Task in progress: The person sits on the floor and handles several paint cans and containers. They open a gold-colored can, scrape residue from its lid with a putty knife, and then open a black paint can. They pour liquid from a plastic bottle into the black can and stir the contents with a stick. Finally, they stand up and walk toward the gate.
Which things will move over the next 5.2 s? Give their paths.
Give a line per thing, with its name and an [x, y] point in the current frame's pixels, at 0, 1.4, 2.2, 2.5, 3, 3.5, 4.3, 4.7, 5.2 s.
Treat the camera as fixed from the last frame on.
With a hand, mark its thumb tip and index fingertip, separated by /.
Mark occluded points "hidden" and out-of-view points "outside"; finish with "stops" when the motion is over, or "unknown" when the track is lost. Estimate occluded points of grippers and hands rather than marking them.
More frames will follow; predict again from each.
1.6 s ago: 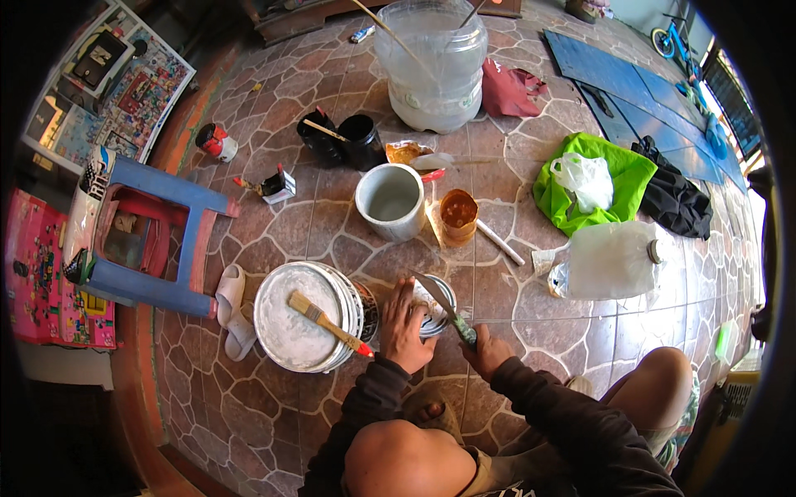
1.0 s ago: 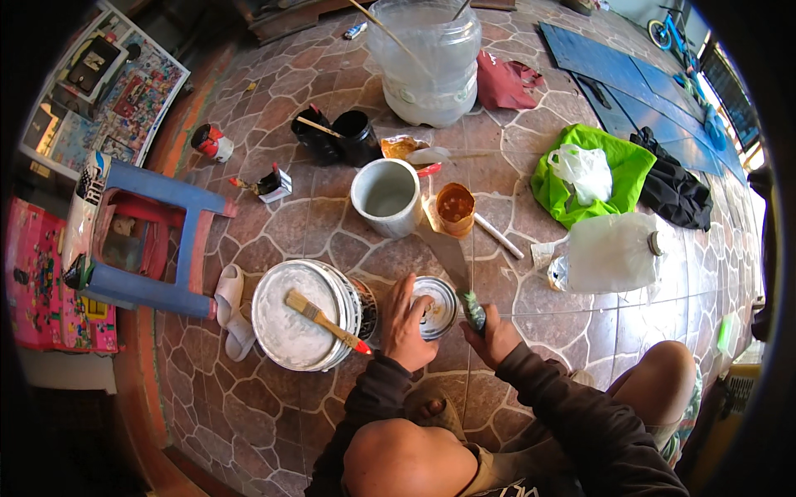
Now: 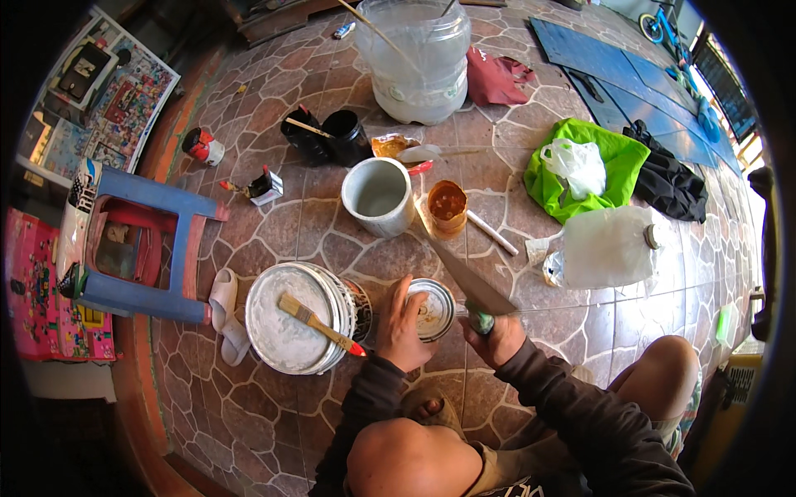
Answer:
putty knife with green handle: [475, 296] [460, 282] [454, 311] [451, 301] [452, 298] [449, 307] [447, 283] [449, 304] [450, 312]
left hand: [435, 338]/[424, 298] [453, 325]/[414, 285] [437, 346]/[432, 306] [436, 342]/[432, 309] [427, 349]/[436, 316] [432, 353]/[435, 322] [444, 337]/[417, 300] [435, 348]/[421, 306] [435, 348]/[420, 309]
right hand: [462, 331]/[478, 309] [465, 323]/[481, 304] [467, 338]/[478, 317] [467, 329]/[480, 312] [470, 334]/[483, 314] [463, 339]/[476, 320] [461, 324]/[473, 301] [457, 341]/[470, 325] [457, 341]/[469, 324]

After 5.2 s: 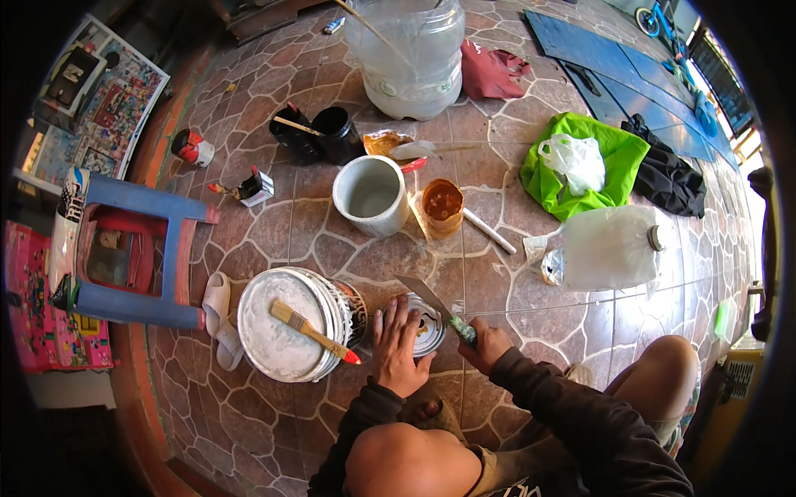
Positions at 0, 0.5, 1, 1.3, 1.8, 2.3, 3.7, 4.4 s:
putty knife with green handle: [446, 313] [440, 317] [449, 309] [455, 313] [541, 202] [518, 221] [461, 328] [473, 320]
red can with silver lid: [420, 324] [414, 322] [425, 318] [429, 319] [437, 326] [436, 325] [435, 332] [428, 320]
left hand: [432, 351]/[416, 312] [433, 350]/[414, 332] [440, 344]/[399, 306] [452, 340]/[394, 309] [447, 363]/[427, 296] [436, 368]/[425, 294] [406, 320]/[408, 308] [435, 340]/[403, 318]
right hand: [455, 343]/[467, 325] [455, 348]/[467, 330] [458, 349]/[470, 332] [465, 348]/[478, 334] [500, 292]/[510, 301] [493, 311]/[503, 304] [475, 349]/[484, 333] [477, 339]/[488, 322]

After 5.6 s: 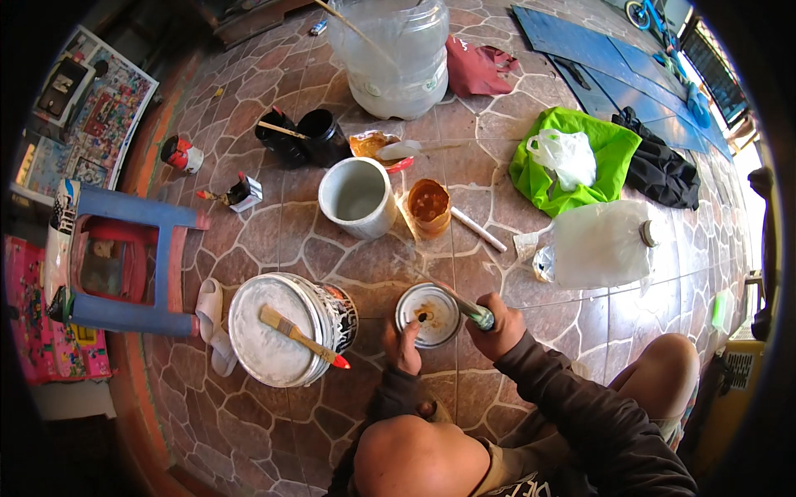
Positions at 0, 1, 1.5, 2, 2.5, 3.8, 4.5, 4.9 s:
putty knife with green handle: [464, 306] [456, 316] [459, 305] [464, 313] [503, 311] [489, 323] stops
red can with silver lid: [428, 316] [424, 315] [424, 311] [428, 317] [415, 305] [413, 296] stops
white lidded paint bucket: [289, 329] [289, 329] [289, 329] [289, 329] [289, 329] [290, 327] [278, 282] [278, 282]
left hand: [415, 322]/[404, 296] [425, 330]/[399, 306] [429, 327]/[399, 302] [421, 333]/[404, 306] [402, 310]/[394, 292] [355, 352]/[309, 343] [282, 324]/[256, 312] [244, 310]/[220, 288]
right hand: [472, 326]/[479, 311] [479, 340]/[485, 327] [475, 329]/[485, 316] [475, 329]/[482, 315] [517, 349]/[529, 339] [455, 265]/[416, 270] [373, 398]/[371, 387] [256, 268]/[263, 256]

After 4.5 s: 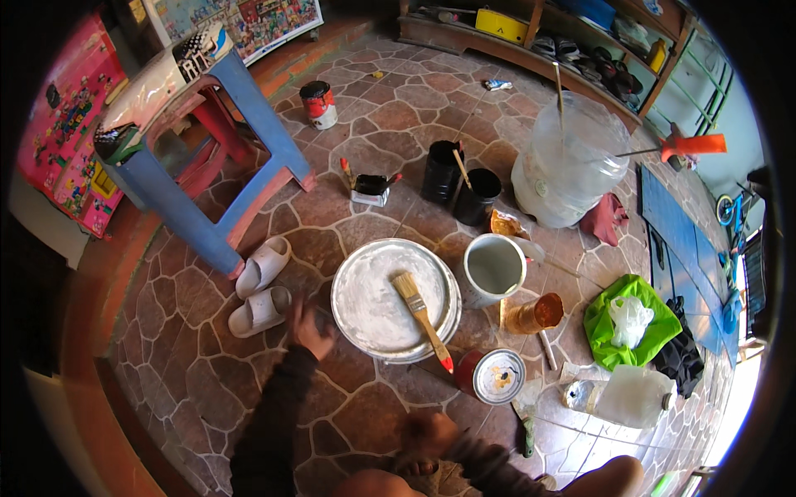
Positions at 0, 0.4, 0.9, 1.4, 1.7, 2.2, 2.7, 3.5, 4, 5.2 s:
red and white can of black paint: [320, 106] [320, 106] [320, 106] [321, 108] [322, 108] [322, 75] [403, 46] [465, 454] [437, 424] [440, 432]
black plastic lid: [315, 89] [315, 89] [315, 89] [319, 97] [320, 100] [321, 64] [347, 117] [491, 447] [443, 425] [448, 438]
left hand: [331, 325]/[313, 298] [294, 286]/[285, 250] [300, 289]/[291, 261] [301, 288]/[294, 262] [302, 291]/[293, 266] [298, 290]/[289, 268] [292, 280]/[280, 251] [299, 264]/[290, 237] [388, 414]/[400, 385] [429, 397]/[429, 406]
right hand: [402, 439]/[402, 428] [474, 305]/[479, 296] [359, 103]/[373, 100] [316, 124]/[350, 104] [309, 120]/[338, 101] [313, 85]/[339, 65] [388, 35]/[396, 20] [450, 471]/[527, 421] [410, 432]/[469, 413] [431, 454]/[462, 436]

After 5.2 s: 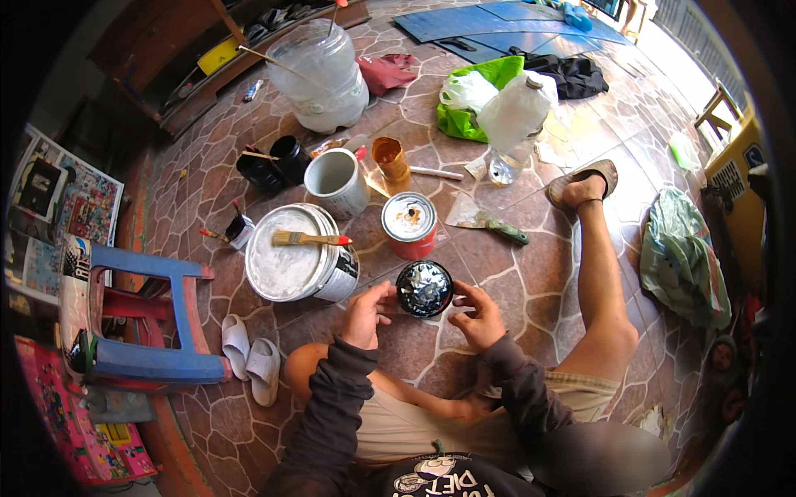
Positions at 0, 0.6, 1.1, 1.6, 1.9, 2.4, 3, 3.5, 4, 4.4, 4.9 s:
putty knife with green handle: [483, 221] [483, 221] [483, 221] [483, 221] [483, 221] [482, 229] [501, 279] [489, 288] [482, 285] [478, 278] [475, 274]
black plastic lid: [424, 287] [426, 285] [312, 278] [262, 280] stops
left hand: [381, 281]/[398, 289] [420, 293]/[421, 288] [285, 288]/[293, 279] [241, 283]/[246, 279] [247, 292]/[246, 290] [453, 323]/[407, 268] [434, 320]/[414, 267] [433, 319]/[413, 266] [437, 314]/[402, 260] [429, 313]/[397, 268] [433, 313]/[392, 270]
right hand: [451, 317]/[453, 282] [462, 310]/[460, 281] [463, 305]/[462, 283] [459, 294]/[466, 279] [487, 249]/[494, 242] [494, 252]/[498, 231] [507, 294]/[511, 306] [492, 302]/[497, 315] [485, 290]/[485, 316] [482, 281]/[480, 308] [480, 281]/[482, 307]

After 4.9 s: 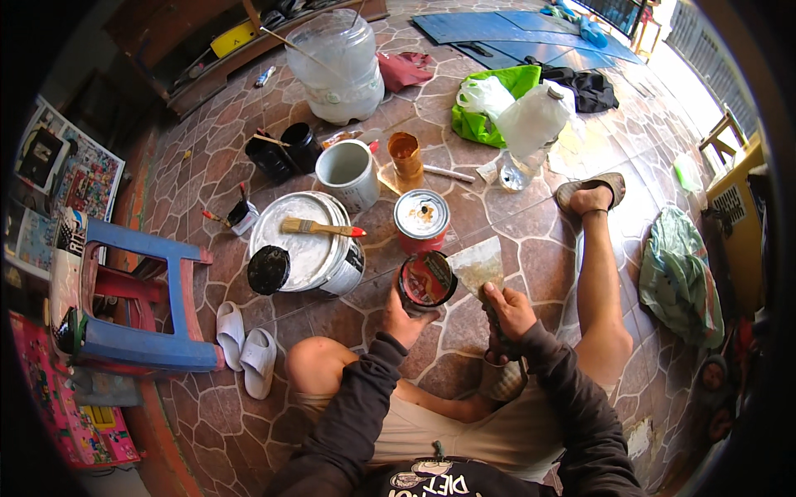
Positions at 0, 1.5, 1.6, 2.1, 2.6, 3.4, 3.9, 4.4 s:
putty knife with green handle: [484, 276] [494, 253] [493, 250] [487, 250] [485, 254] [484, 255] [475, 263] [475, 263]
metal lid with red label and gold underside: [427, 278] [380, 272] [377, 276] [357, 264] [259, 276] [268, 270] stops
left hand: [439, 312]/[400, 267] [351, 281]/[362, 270] [345, 284]/[357, 272] [320, 283]/[333, 264] [241, 294]/[249, 287] [262, 307]/[267, 306] [243, 255]/[238, 263] [254, 237]/[229, 217]
right hand: [489, 283]/[488, 310] [480, 268]/[493, 267] [481, 269]/[494, 262] [494, 271]/[502, 264] [496, 271]/[501, 265] [504, 271]/[509, 266] [550, 259]/[553, 251] [544, 278]/[548, 265]

